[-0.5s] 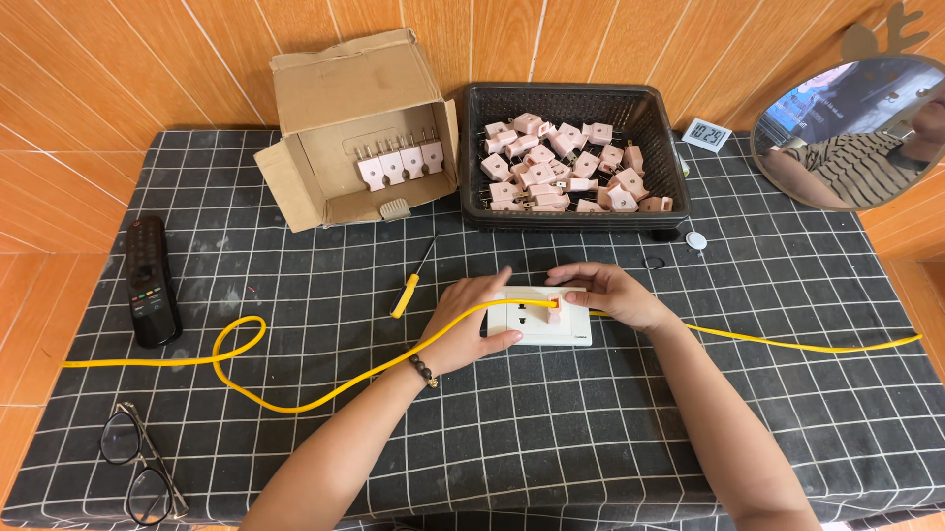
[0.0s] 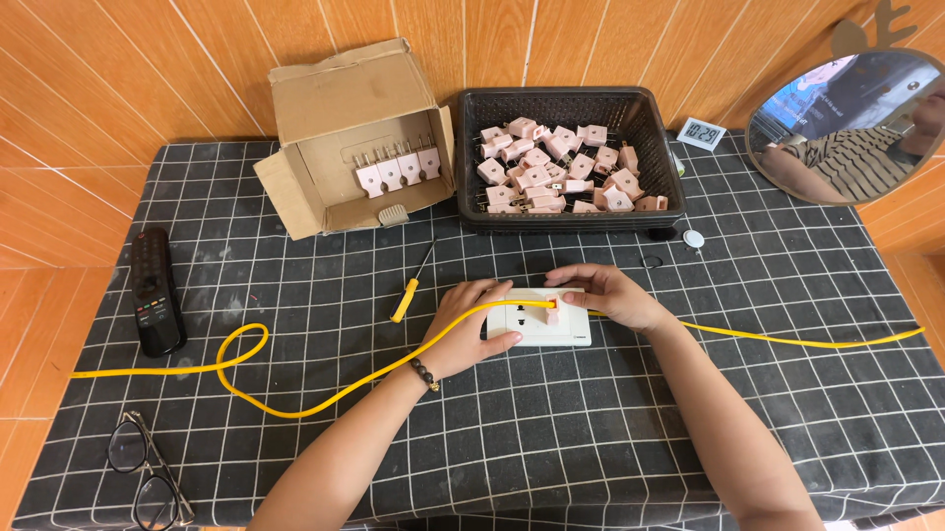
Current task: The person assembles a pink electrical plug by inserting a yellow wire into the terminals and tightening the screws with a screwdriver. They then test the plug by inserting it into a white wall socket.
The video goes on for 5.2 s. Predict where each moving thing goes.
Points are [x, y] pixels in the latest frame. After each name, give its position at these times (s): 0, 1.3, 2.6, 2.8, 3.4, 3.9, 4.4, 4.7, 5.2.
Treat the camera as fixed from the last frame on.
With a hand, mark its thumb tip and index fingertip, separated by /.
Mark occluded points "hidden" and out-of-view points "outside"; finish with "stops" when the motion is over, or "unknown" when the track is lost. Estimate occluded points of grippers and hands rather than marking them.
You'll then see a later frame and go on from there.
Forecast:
white socket box with yellow cord: [539, 317] [538, 318] [539, 318] [540, 318] [541, 317] [541, 324] [599, 325] [765, 316] [770, 324]
pink plug with yellow wire: [552, 310] [552, 310] [552, 310] [552, 310] [552, 310] [553, 318] [542, 355] [527, 333] [522, 309]
left hand: [518, 338]/[510, 277] [518, 337]/[505, 266] [518, 338]/[507, 271] [517, 337]/[509, 276] [517, 336]/[507, 272] [521, 339]/[519, 280] [546, 371]/[549, 345] [529, 346]/[539, 320] [517, 332]/[519, 302]
right hand: [562, 300]/[547, 275] [562, 298]/[547, 274] [560, 298]/[545, 276] [559, 298]/[545, 277] [560, 298]/[546, 279] [551, 293]/[546, 285] [629, 294]/[612, 284] [817, 306]/[796, 295] [814, 322]/[831, 332]

